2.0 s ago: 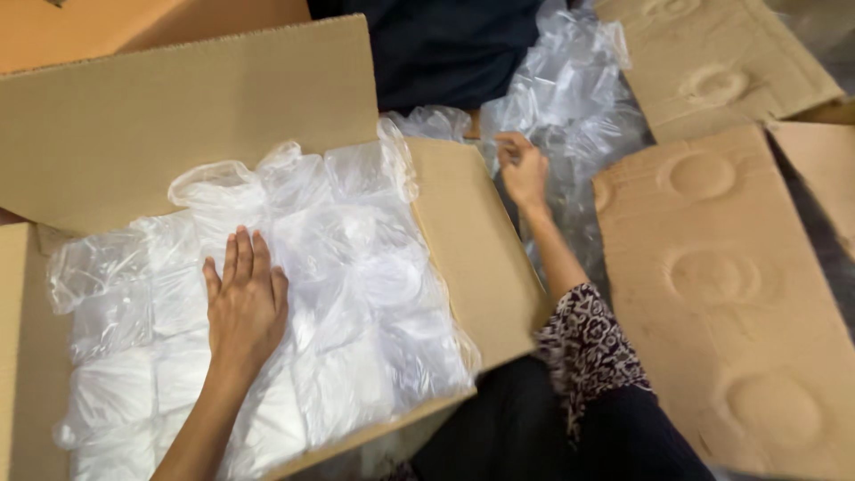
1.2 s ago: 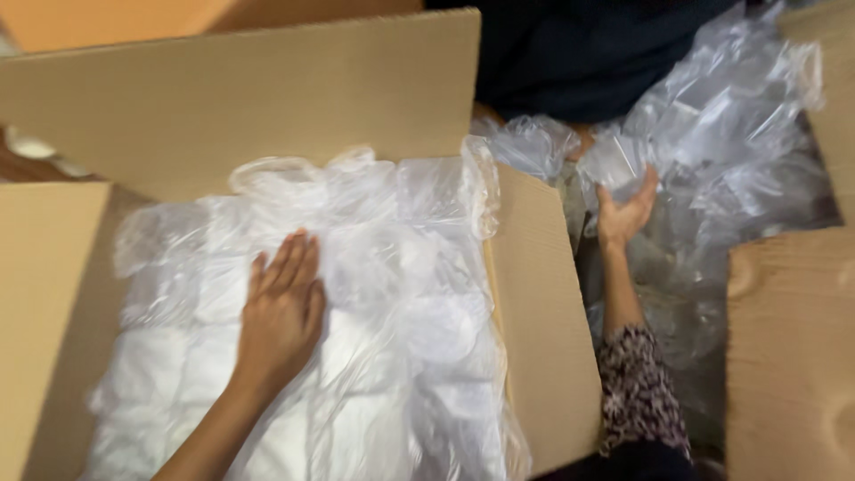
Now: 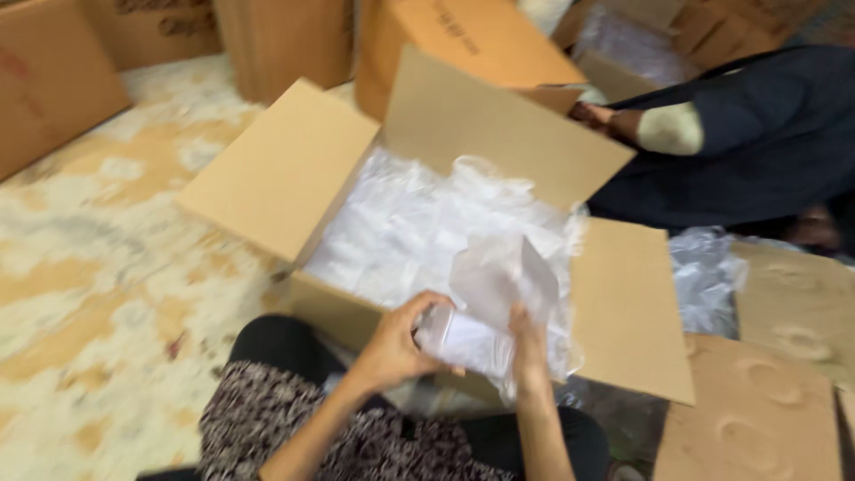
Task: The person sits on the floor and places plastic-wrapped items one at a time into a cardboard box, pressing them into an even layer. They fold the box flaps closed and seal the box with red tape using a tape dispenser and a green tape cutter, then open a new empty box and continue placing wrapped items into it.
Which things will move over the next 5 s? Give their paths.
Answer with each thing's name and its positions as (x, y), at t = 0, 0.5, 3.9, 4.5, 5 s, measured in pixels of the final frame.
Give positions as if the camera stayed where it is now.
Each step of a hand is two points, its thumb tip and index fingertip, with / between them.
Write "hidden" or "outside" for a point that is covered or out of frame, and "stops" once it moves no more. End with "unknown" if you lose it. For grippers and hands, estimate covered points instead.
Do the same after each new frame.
plastic-wrapped clear item: (505, 281) (434, 216) hidden hidden hidden
plastic-wrapped clear item: (461, 341) (361, 260) hidden hidden hidden
left hand: (457, 361)/(441, 295) (388, 281)/(359, 254) (211, 363)/(237, 331) (412, 327)/(414, 305) (563, 480)/(573, 465)
right hand: (521, 311)/(520, 286) (425, 198)/(428, 183) outside (634, 376)/(631, 374) (589, 364)/(601, 362)

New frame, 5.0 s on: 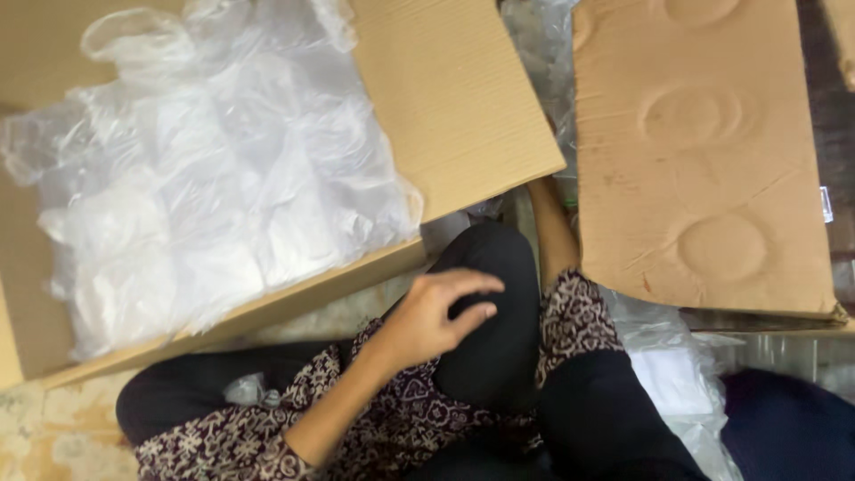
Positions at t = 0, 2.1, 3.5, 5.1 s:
plastic-wrapped clear item: (668, 381) (668, 381) (668, 381) (61, 269)
left hand: (489, 307)/(495, 283) (45, 86)/(66, 100) unknown
right hand: (513, 118)/(525, 105) (592, 269)/(609, 192) (497, 286)/(490, 272) (678, 296)/(726, 294)

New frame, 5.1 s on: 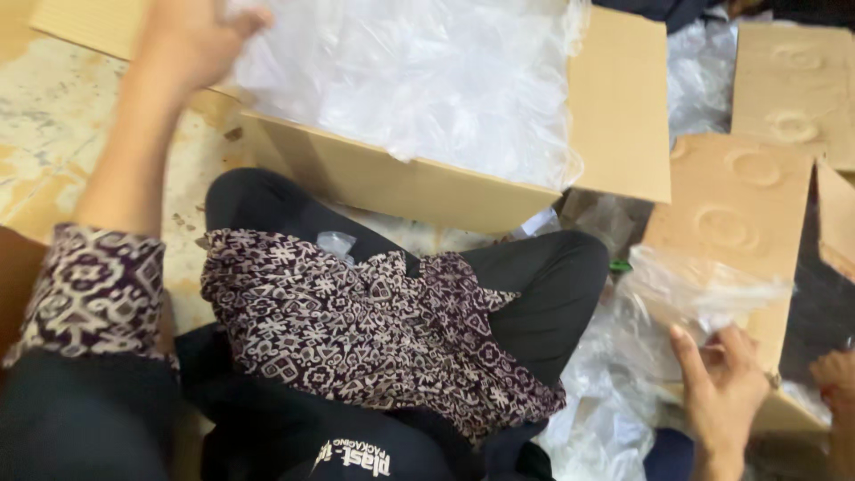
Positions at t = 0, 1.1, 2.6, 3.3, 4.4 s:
plastic-wrapped clear item: (281, 64) (305, 83) hidden hidden hidden
plastic-wrapped clear item: (688, 307) (487, 109) hidden hidden hidden
plastic-wrapped clear item: hidden hidden (636, 409) (592, 374) outside
left hand: (271, 20)/outside (285, 34)/(282, 38) (309, 149)/(323, 129) (557, 365)/(570, 321) outside
right hand: (675, 337)/(702, 351) (510, 107)/(510, 72) (543, 264)/(535, 248) (589, 384)/(605, 369) (595, 284)/(649, 211)

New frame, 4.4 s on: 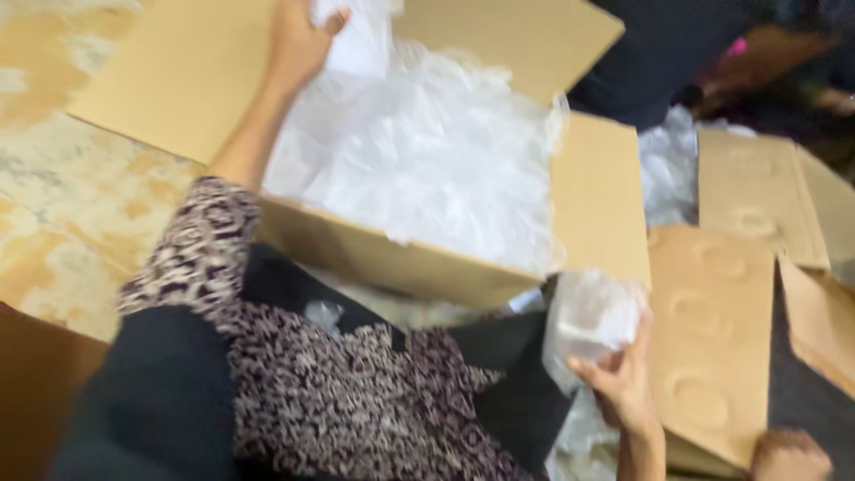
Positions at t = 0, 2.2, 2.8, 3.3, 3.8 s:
plastic-wrapped clear item: (592, 327) (357, 66) hidden hidden hidden
left hand: (355, 6)/outside (348, 58)/(337, 51) unknown

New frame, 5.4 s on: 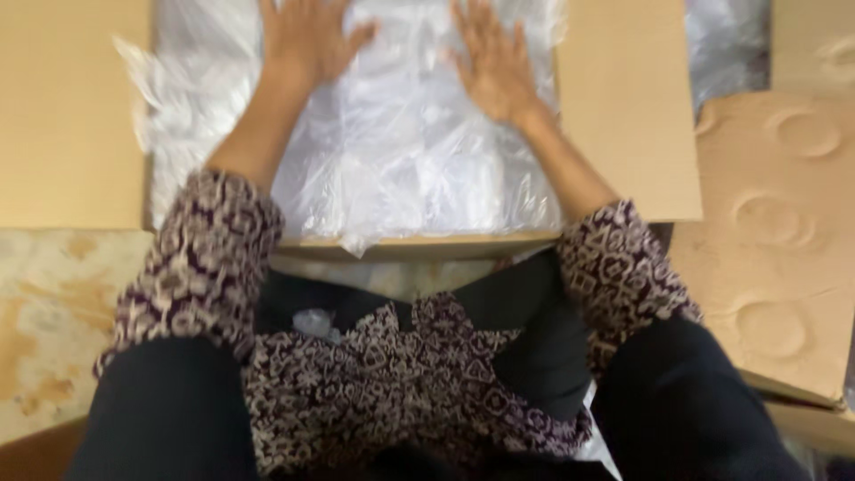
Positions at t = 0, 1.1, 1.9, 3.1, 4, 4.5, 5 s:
orange cardboard box: (354, 107) (354, 107) (374, 120) (408, 101) (370, 71) (376, 114) (364, 122)
left hand: (374, 29)/outside (375, 133)/(353, 82) (9, 212)/outside (450, 51)/(459, 19) (261, 112)/(255, 80) (224, 111)/(226, 93) unknown
right hand: (445, 56)/(457, 2) (492, 181)/(491, 148) (581, 109)/(563, 96) (742, 159)/(695, 124) outside (435, 84)/(449, 26) (424, 73)/outside

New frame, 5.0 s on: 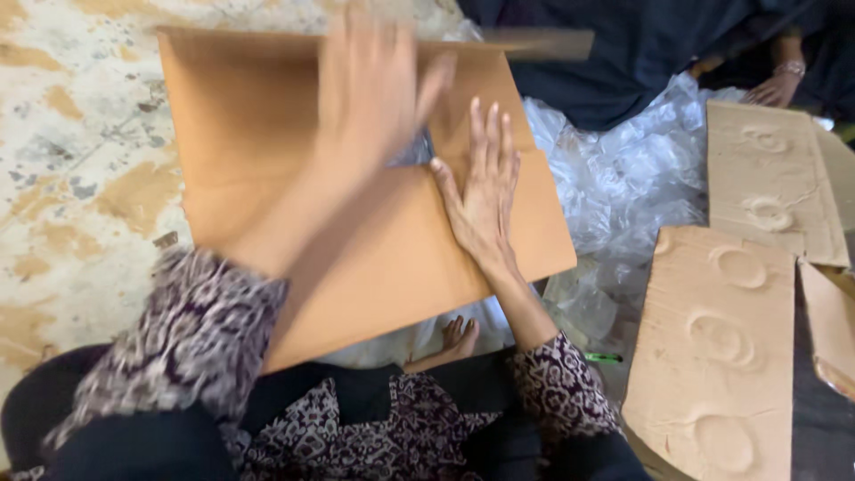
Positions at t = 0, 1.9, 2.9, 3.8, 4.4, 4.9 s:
orange cardboard box: (374, 194) (381, 177) (365, 183) (369, 182) (375, 190) (362, 187)
red tape roll with green cutter: (601, 363) (601, 363) (594, 122) (461, 70) stops
right hand: (435, 163)/(475, 106) (572, 356)/(574, 356) (524, 153)/(537, 148) (508, 288)/(509, 269) (506, 190)/(501, 182) (481, 188)/(489, 161)

